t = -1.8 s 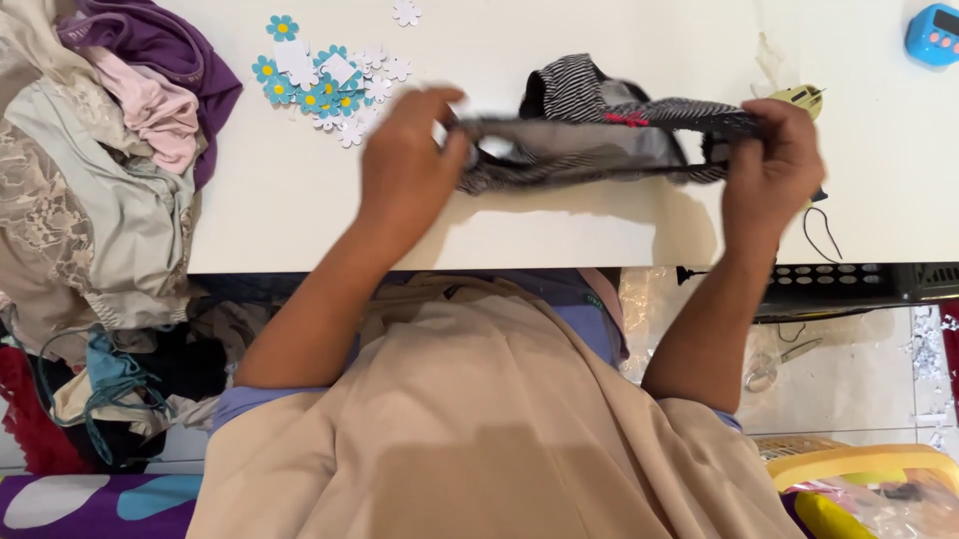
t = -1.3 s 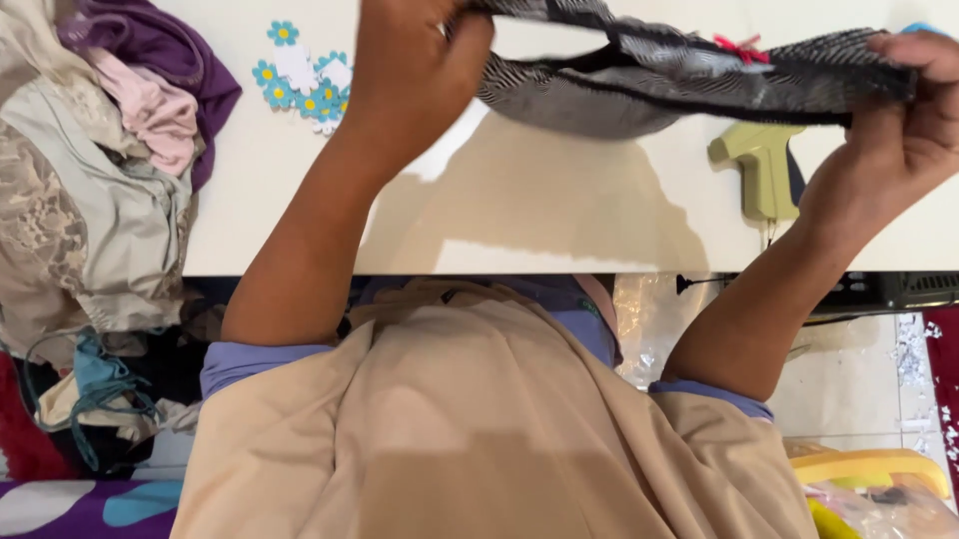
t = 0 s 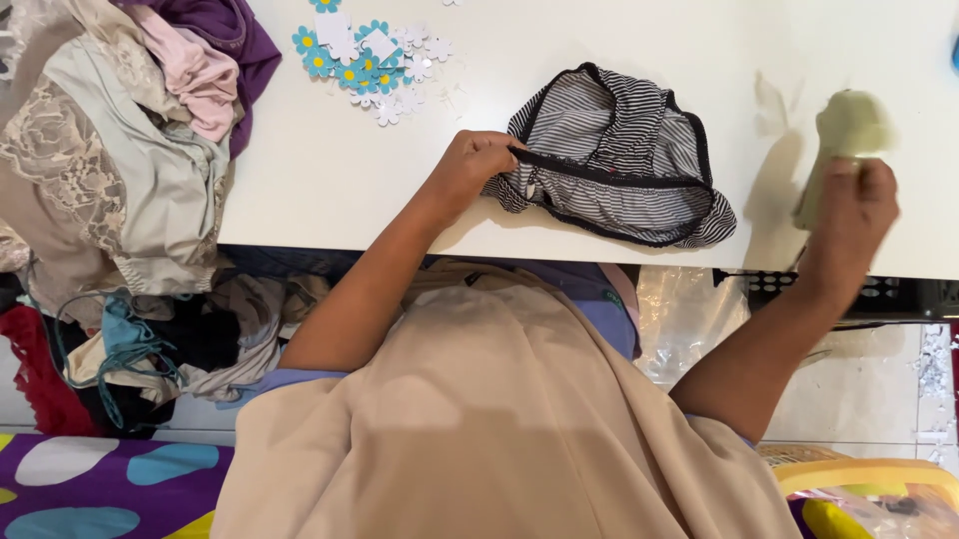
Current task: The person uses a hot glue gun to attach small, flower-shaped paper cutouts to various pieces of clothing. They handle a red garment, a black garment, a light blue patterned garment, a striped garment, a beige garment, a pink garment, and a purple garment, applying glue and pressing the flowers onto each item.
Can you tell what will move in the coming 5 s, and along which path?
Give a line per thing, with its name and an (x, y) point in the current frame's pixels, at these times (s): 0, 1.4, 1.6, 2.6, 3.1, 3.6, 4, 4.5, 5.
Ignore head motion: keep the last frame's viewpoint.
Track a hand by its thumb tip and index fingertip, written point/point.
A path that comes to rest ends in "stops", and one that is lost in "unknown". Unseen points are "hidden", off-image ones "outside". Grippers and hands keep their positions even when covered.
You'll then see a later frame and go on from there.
black and white striped underwear: (617, 157) (619, 146) (625, 141) (623, 134) (581, 124) (556, 144) stops
olive green tagging gun: (847, 138) (619, 212) (618, 207) (594, 197) (631, 181) (632, 155) (630, 158) (628, 157) (637, 163)
blue and white paper flower: hidden hidden hidden hidden hidden hidden hidden (463, 46) (572, 63)
left hand: (513, 157)/(531, 160) (510, 154)/(524, 161) (526, 174)/(540, 151) (538, 170)/(533, 155) (545, 178)/(544, 149) (443, 60)/(422, 45) (428, 41)/(425, 44) (449, 39)/(468, 28) (570, 61)/(577, 59)
right hand: (841, 161)/(830, 160) (617, 228)/(613, 192) (611, 222)/(609, 188) (595, 208)/(568, 190) (592, 199)/(595, 151) (611, 179)/(624, 130) (608, 183)/(621, 131) (605, 187)/(615, 138) (609, 188)/(623, 143)

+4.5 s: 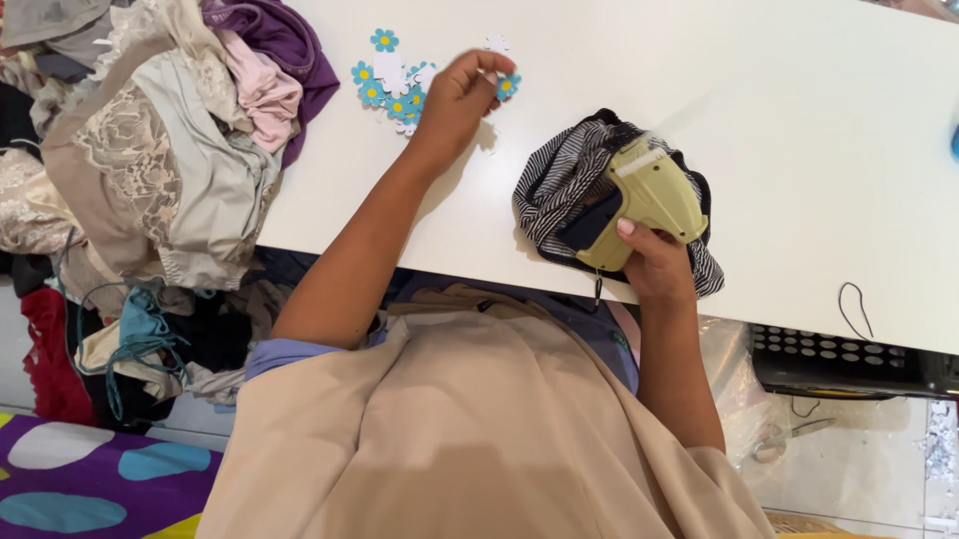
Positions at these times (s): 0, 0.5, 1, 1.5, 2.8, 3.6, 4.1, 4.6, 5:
black and white striped underwear: (577, 177) (577, 177) (577, 177) (598, 192) (604, 189) (611, 197) (623, 195) hidden hidden
olive green tagging gun: (649, 195) (651, 201) (652, 196) (648, 197) (720, 242) (810, 201) stops
blue and white paper flower: (506, 85) (604, 108) (600, 121) hidden hidden hidden hidden hidden hidden
left hand: (495, 79)/(512, 71) (603, 106)/(608, 106) (595, 123)/(589, 120) (611, 148)/(622, 131) (565, 117)/(578, 96) (586, 142)/(592, 134) (552, 130)/(565, 106) (578, 137)/(589, 121) (516, 144)/(538, 146)
right hand: (623, 222)/(636, 179) (627, 224)/(642, 186) (626, 219)/(643, 182) (622, 220)/(634, 188) (677, 267)/(674, 228) (644, 209)/(678, 159) (709, 84)/(709, 51) outside (458, 28)/(442, 25)

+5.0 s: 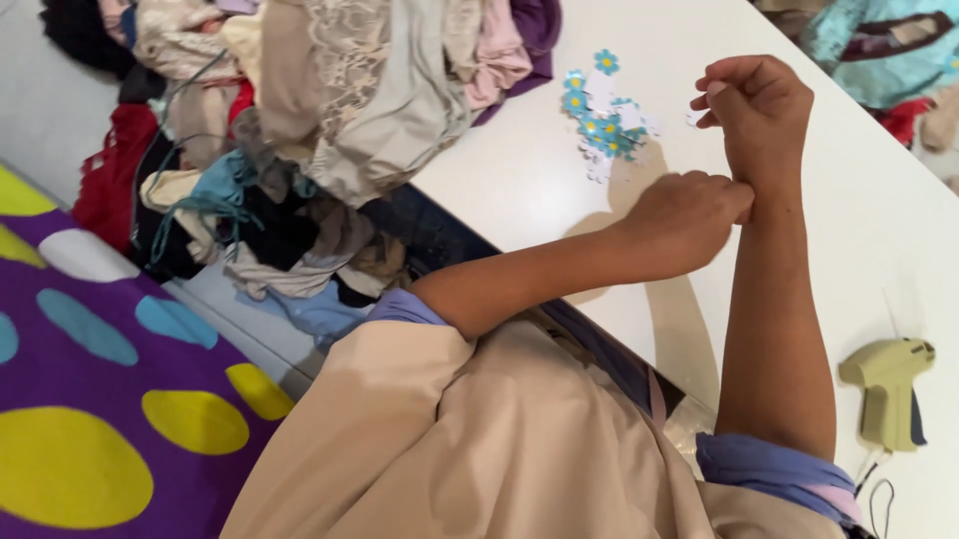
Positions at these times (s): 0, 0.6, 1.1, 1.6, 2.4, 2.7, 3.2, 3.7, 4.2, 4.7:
olive green tagging gun: (889, 386) (889, 386) (889, 386) (889, 386) (889, 386) (889, 386) (889, 386) (905, 366) outside (785, 329)
beige and grey lace underwear: (367, 90) (364, 76) (521, 101) (815, 335) outside (830, 302) (790, 335) (790, 330) (803, 337) (842, 347)
left hand: (704, 213)/(723, 226) (443, 157)/(423, 131) (381, 155)/(408, 82) (648, 308)/(733, 275) (899, 199)/(891, 203) (716, 257)/(724, 265) (728, 274)/(711, 277) (722, 238)/(706, 244) (749, 240)/(726, 245) (745, 244)/(739, 248)
right hand: (719, 90)/(708, 80) (463, 133)/(460, 129) (670, 54)/(687, 54) outside outside (835, 416)/(835, 391) (848, 387)/(850, 398) (897, 390)/(924, 380) outside (789, 343)/(755, 312)

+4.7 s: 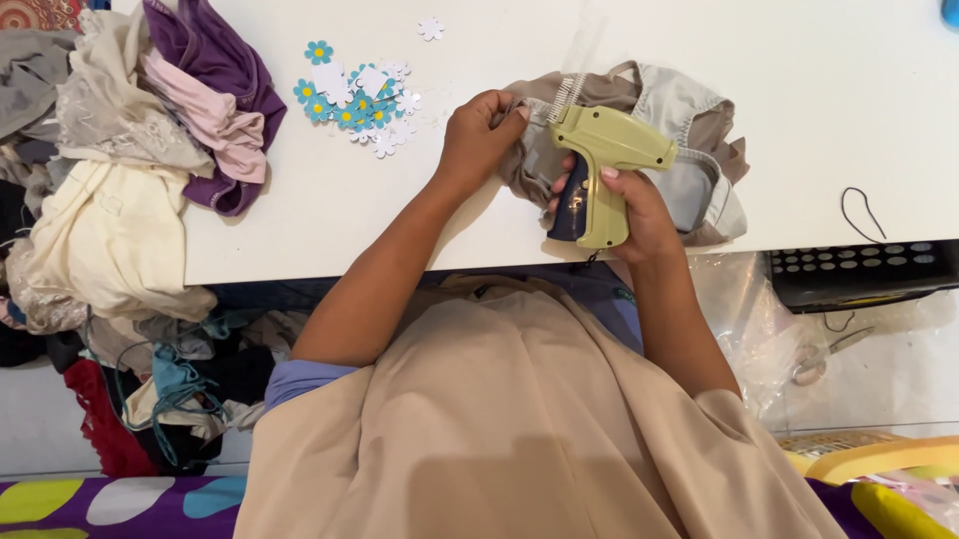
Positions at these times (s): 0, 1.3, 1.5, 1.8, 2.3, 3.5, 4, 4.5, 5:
olive green tagging gun: (604, 157) (583, 157) (584, 156) (592, 158) (593, 135) (583, 141) stops
blue and white paper flower: hidden hidden hidden hidden hidden (474, 80) (440, 63) (499, 99) (500, 102)
left hand: (525, 111)/(528, 116) (529, 119)/(530, 105) (527, 126)/(531, 120) (531, 131)/(534, 124) (477, 100)/(482, 77) (464, 82)/(473, 61) (437, 66)/(438, 63) (493, 102)/(491, 99) (493, 107)/(489, 107)
right hand: (602, 173)/(567, 165) (572, 174)/(542, 151) (573, 176)/(542, 152) (577, 183)/(549, 151) (576, 161)/(555, 134) (568, 168)/(543, 143) stops

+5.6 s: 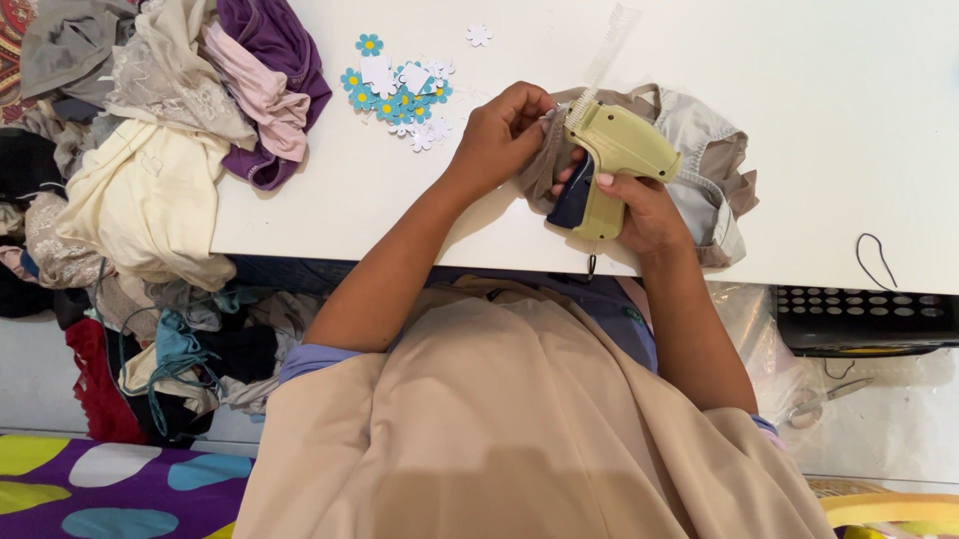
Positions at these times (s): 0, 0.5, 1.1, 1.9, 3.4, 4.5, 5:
olive green tagging gun: (613, 156) (615, 156) (618, 162) (838, 122) (844, 133) stops
beige and grey lace underwear: (677, 154) (678, 154) (680, 153) (636, 166) hidden hidden hidden
pink underwear: (264, 93) (264, 93) (264, 93) (264, 93) (264, 93) (264, 93) (227, 47)
left hand: (541, 123)/(550, 115) (551, 120)/(556, 108) (552, 128)/(556, 103) (535, 116)/(543, 80) (443, 179)/(458, 168) (238, 129)/(200, 90) (187, 65)/(188, 59)
right hand: (597, 176)/(575, 156) (586, 183)/(570, 161) (579, 188)/(571, 175) (808, 157)/(864, 123) outside (295, 125)/(260, 108) (344, 169)/(313, 151)

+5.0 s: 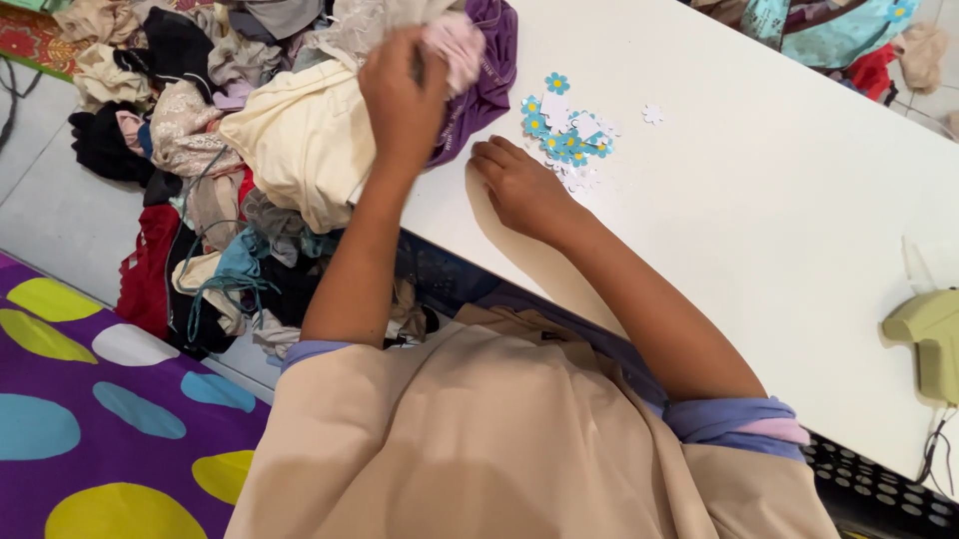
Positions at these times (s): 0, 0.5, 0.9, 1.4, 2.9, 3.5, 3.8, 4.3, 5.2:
pink underwear: (454, 49) (583, 107) (725, 171) (774, 269) (836, 249) (774, 262) (757, 260) (794, 271) (946, 265)
right hand: (493, 184)/(473, 159) (551, 144)/(573, 92) (840, 158)/(843, 159) (913, 269)/(934, 257) outside (872, 392)/(857, 368) (814, 353)/(826, 343) (932, 348)/(932, 354) outside

